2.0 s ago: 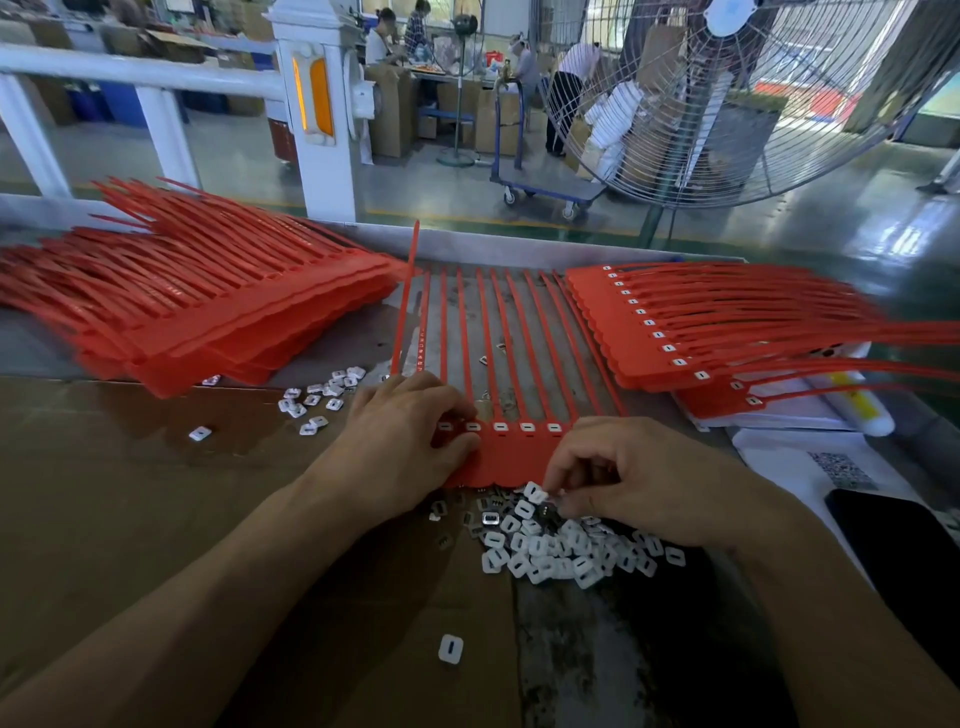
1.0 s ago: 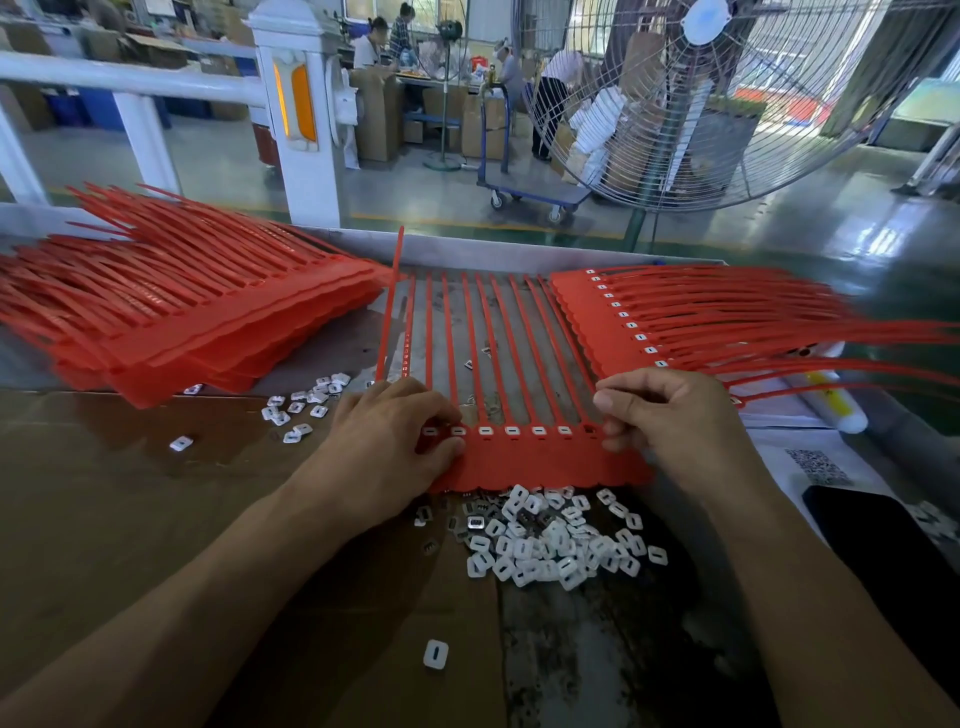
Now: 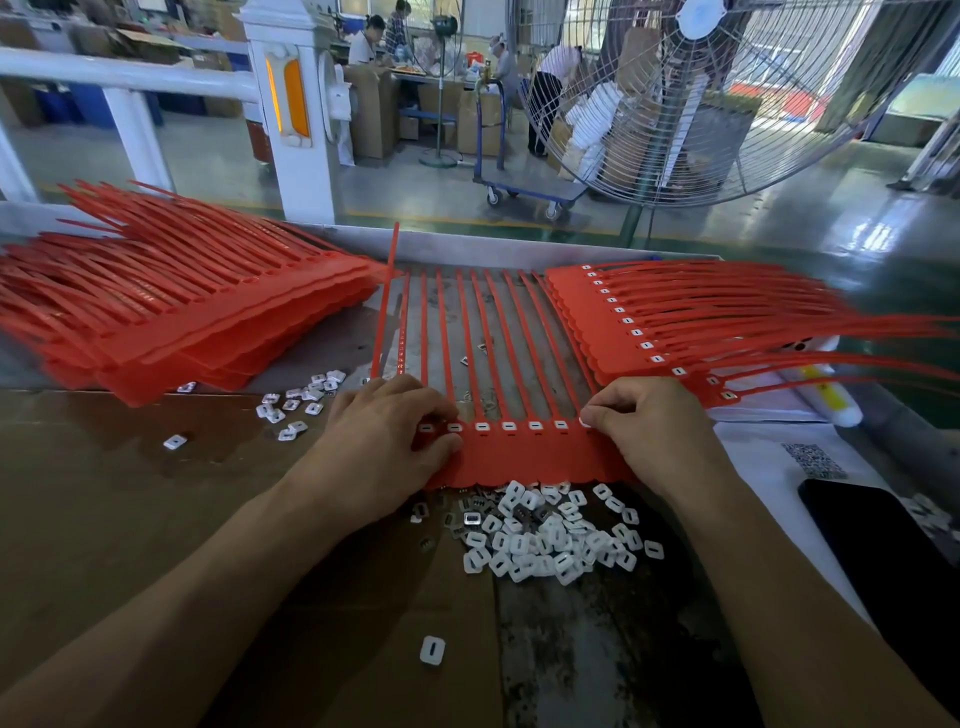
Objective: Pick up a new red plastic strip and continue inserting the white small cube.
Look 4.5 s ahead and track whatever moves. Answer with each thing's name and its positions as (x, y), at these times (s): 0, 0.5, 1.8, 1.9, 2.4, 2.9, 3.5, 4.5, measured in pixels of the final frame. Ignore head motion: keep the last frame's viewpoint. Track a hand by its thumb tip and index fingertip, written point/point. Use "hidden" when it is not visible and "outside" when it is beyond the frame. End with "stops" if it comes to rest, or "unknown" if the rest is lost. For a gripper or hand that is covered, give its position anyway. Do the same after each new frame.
small white slotted cube: hidden hidden hidden hidden (535, 450) (614, 417) (609, 422) (609, 423)
right hand: (584, 408)/(582, 414) (605, 406)/(580, 404) (523, 485)/(506, 469) (519, 492)/(501, 473) (538, 450)/(545, 447) (618, 406)/(611, 406) (612, 412)/(603, 414) (605, 413)/(609, 420)

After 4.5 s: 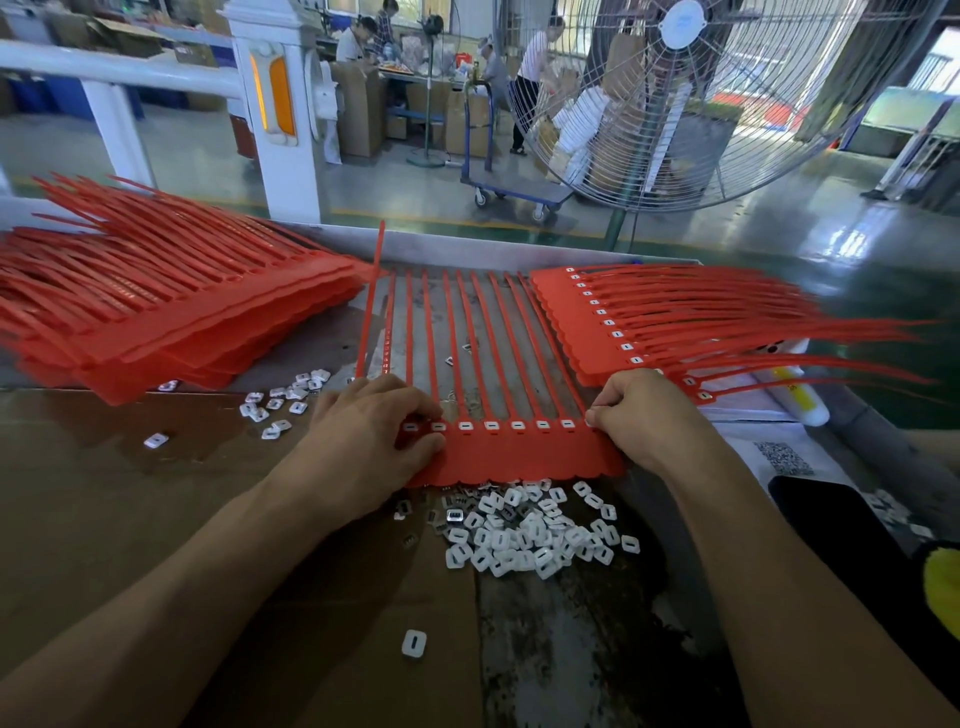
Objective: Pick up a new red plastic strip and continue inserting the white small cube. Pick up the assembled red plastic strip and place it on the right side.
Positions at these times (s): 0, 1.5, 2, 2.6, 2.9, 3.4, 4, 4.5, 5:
red plastic seal strip: (489, 438) (481, 429) (490, 410) (497, 405) (504, 394) (603, 301) (620, 328) (619, 329) (592, 330)
small white slotted cube: (569, 423) (548, 410) (560, 393) (566, 401) (574, 393) (629, 338) hidden hidden hidden
small white slotted cube: (590, 422) (572, 398) (588, 385) (617, 370) (630, 364) (649, 354) hidden hidden hidden
left hand: (444, 428)/(446, 404) (389, 363)/(373, 355) (387, 347)/(373, 341) (385, 342)/(378, 329) (380, 347)/(385, 328) (405, 366)/(398, 327) (420, 379)/(431, 359) (569, 369)/(609, 325) (548, 334)/(534, 325)
right hand: (586, 411)/(590, 419) (584, 373)/(586, 377) (591, 376)/(586, 366) (576, 384)/(571, 358) (586, 376)/(584, 353) (660, 350)/(675, 336) (678, 346)/(693, 340) (653, 349)/(668, 334) (662, 355)/(645, 370)

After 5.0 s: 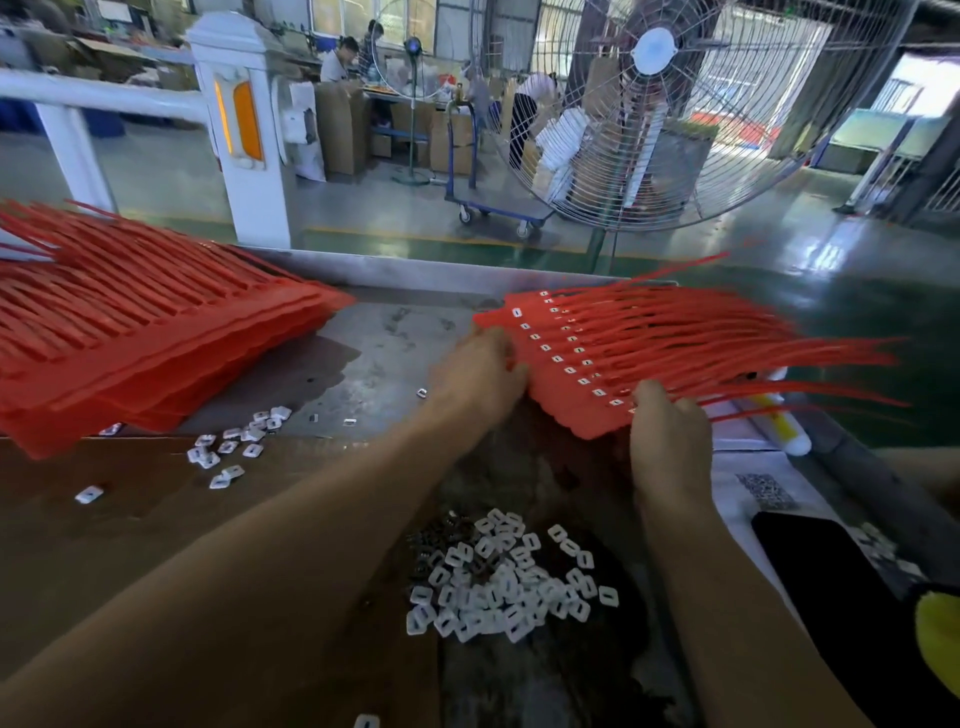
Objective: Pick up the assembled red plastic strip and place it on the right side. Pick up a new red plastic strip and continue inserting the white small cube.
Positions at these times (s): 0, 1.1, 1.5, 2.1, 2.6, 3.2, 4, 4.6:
red plastic seal strip: (567, 360) (588, 350) (589, 346) (571, 355) stops
red plastic seal strip: hidden hidden hidden (157, 332) (150, 332) (149, 327) (176, 345) (294, 302)
left hand: (523, 362)/(509, 353) (542, 350)/(528, 331) (542, 364)/(535, 347) (314, 338)/(330, 346) (222, 347)/(230, 336) (70, 291)/(176, 314) (222, 349)/(258, 343) (342, 335)/(417, 337)
right hand: (639, 387)/(623, 401) (613, 386)/(610, 406) (616, 389)/(614, 405) (524, 402)/(527, 433) (522, 410)/(522, 436) (515, 414)/(513, 434) (517, 415)/(515, 435) (532, 368)/(463, 416)

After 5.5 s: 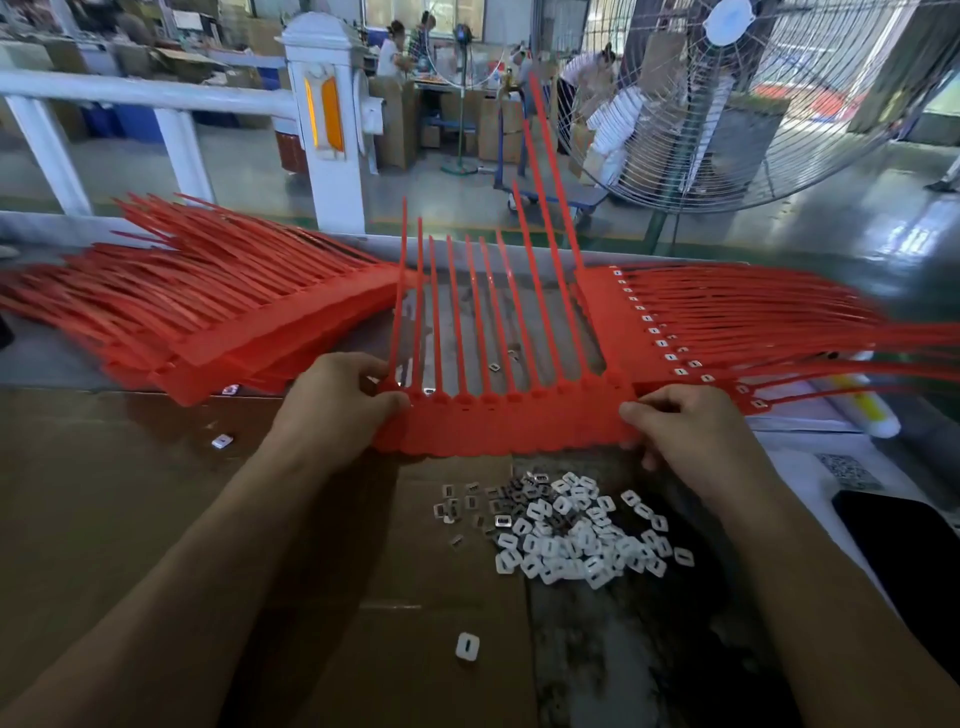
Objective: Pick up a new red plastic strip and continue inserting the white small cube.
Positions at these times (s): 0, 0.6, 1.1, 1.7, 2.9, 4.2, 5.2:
red plastic seal strip: (498, 405) (494, 421) (492, 426) (481, 411) stops
left hand: (409, 396)/(398, 374) (415, 422)/(395, 385) (423, 423)/(401, 390) (469, 416)/(464, 403) (489, 419)/(491, 409) (397, 408)/(412, 400) (433, 393)/(448, 387)
right hand: (622, 403)/(624, 416) (531, 441)/(539, 430) (506, 498)/(517, 485) (513, 421)/(507, 418) (498, 419)/(489, 421) (520, 420)/(505, 404) (512, 407)/(502, 407)

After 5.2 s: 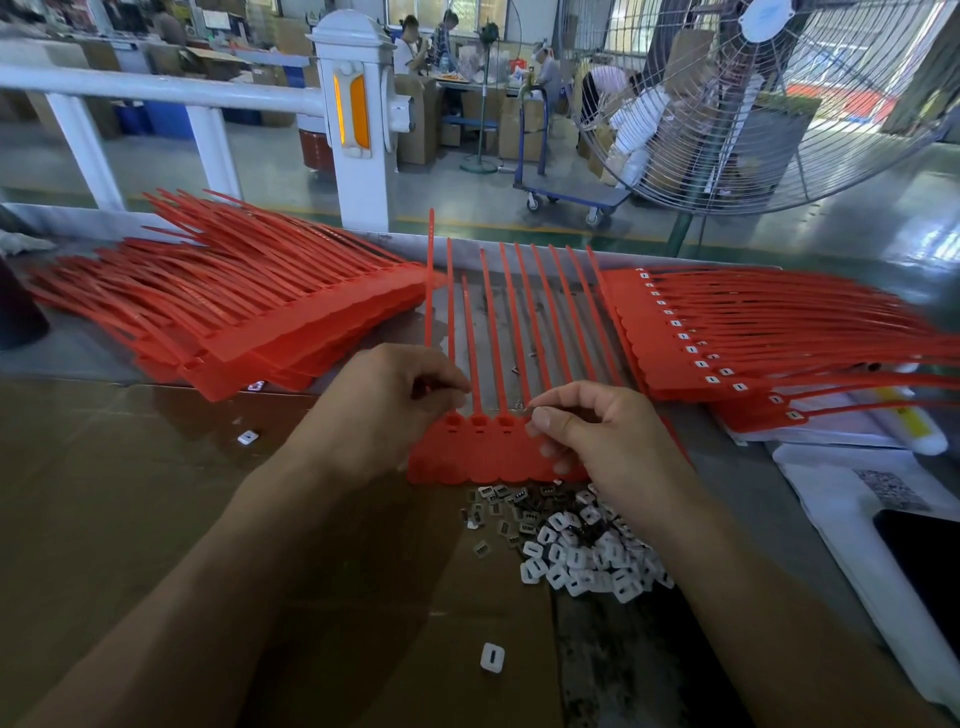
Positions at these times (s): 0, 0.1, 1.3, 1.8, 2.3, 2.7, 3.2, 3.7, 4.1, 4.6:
small metal clip: hidden hidden hidden hidden hidden (516, 497) (517, 453) (517, 410) (525, 414) hidden
left hand: (459, 396)/(474, 391) (487, 407)/(500, 394) (455, 414)/(455, 406) (426, 394)/(419, 408) (429, 400)/(416, 408) (431, 401)/(417, 408) (433, 398)/(417, 405) (502, 412)/(503, 400) (526, 424)/(526, 408) (482, 397)/(479, 391)
right hand: (539, 413)/(529, 413) (539, 413)/(526, 414) (525, 424)/(519, 426) (520, 430)/(516, 431) (509, 491)/(511, 482) (514, 497)/(518, 495) (526, 440)/(529, 440) (531, 411)/(523, 409) (531, 408)/(524, 419) (530, 425)/(529, 433)

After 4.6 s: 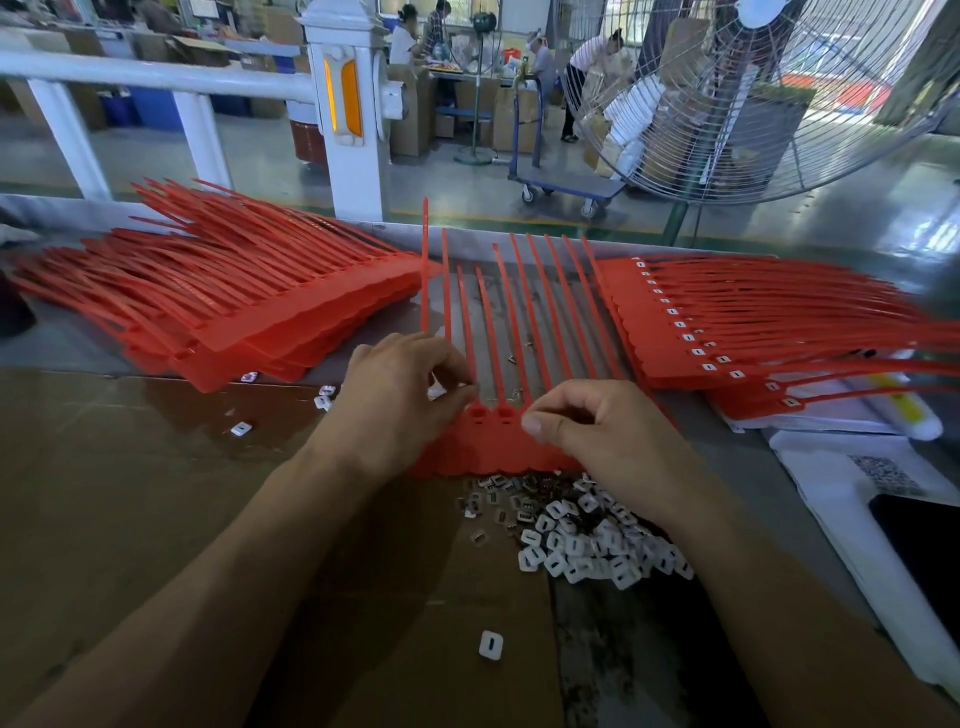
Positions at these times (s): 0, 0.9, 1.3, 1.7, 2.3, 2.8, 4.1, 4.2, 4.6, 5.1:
red plastic seal strip: (511, 419) (508, 418) (515, 417) (517, 419) (530, 431) (530, 431) (520, 418) (521, 419) (517, 418) (531, 424)
small metal clip: hidden hidden hidden (527, 480) (535, 404) (531, 400) hidden hidden hidden hidden
left hand: (477, 387)/(475, 380) (479, 401)/(477, 394) (471, 403)/(479, 390) (471, 397)/(485, 391) (532, 419)/(528, 405) (537, 408)/(529, 397) (491, 401)/(499, 393) (493, 401)/(500, 393) (492, 391)/(497, 391) (522, 406)/(532, 401)
right hand: (525, 414)/(524, 422) (519, 427)/(521, 433) (528, 489)/(522, 467) (527, 483)/(535, 478) (540, 399)/(536, 394) (543, 398)/(537, 385) (514, 486)/(515, 468) (516, 489)/(517, 473) (518, 457)/(521, 465) (550, 398)/(536, 404)

